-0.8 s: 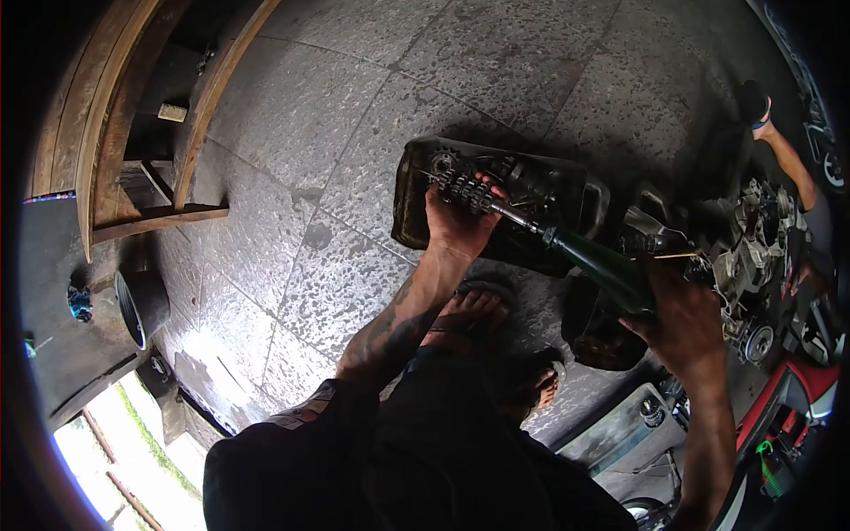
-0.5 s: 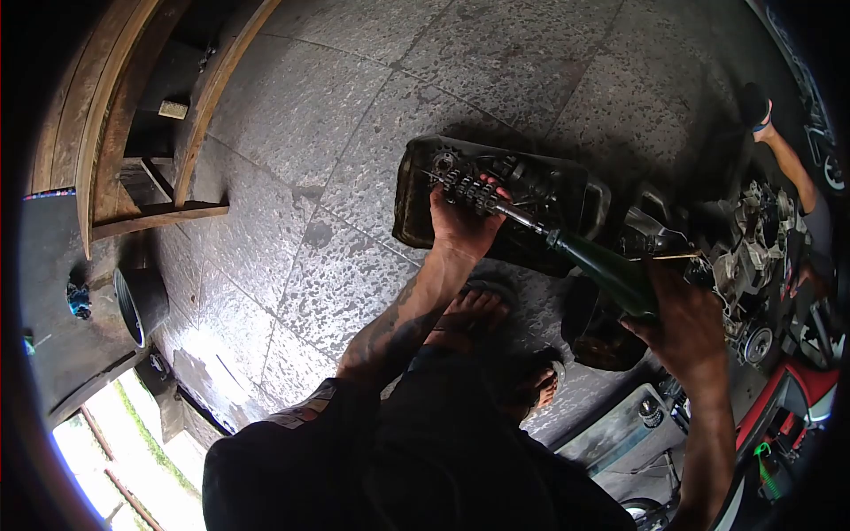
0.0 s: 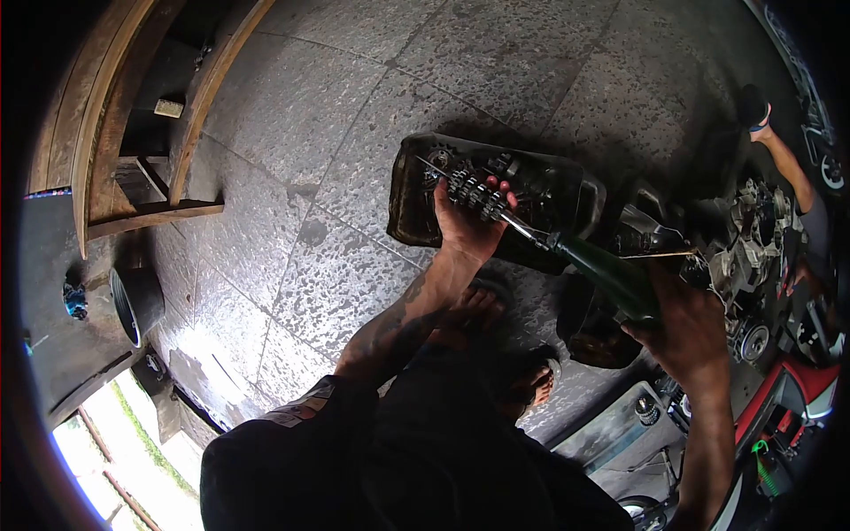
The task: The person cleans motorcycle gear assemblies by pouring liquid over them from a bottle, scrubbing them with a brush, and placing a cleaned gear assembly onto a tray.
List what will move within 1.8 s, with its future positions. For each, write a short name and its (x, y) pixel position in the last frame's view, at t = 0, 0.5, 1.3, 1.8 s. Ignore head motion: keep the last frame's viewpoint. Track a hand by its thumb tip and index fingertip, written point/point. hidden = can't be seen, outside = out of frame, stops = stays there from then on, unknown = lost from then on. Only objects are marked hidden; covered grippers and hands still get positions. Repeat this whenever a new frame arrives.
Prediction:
metal gear shaft assembly: (475, 195) (473, 196) (466, 178) (470, 177)
green plastic bottle: (614, 275) (612, 263) (612, 251) (612, 244)
thin wooden-handled brush: (668, 255) (675, 254) (641, 327) (641, 330)
left hand: (443, 175)/(484, 174) (439, 173)/(481, 181) (430, 153)/(479, 156) (428, 152)/(480, 154)
right hand: (636, 332)/(650, 266) (633, 319)/(652, 248) (647, 307)/(656, 236) (657, 303)/(661, 227)

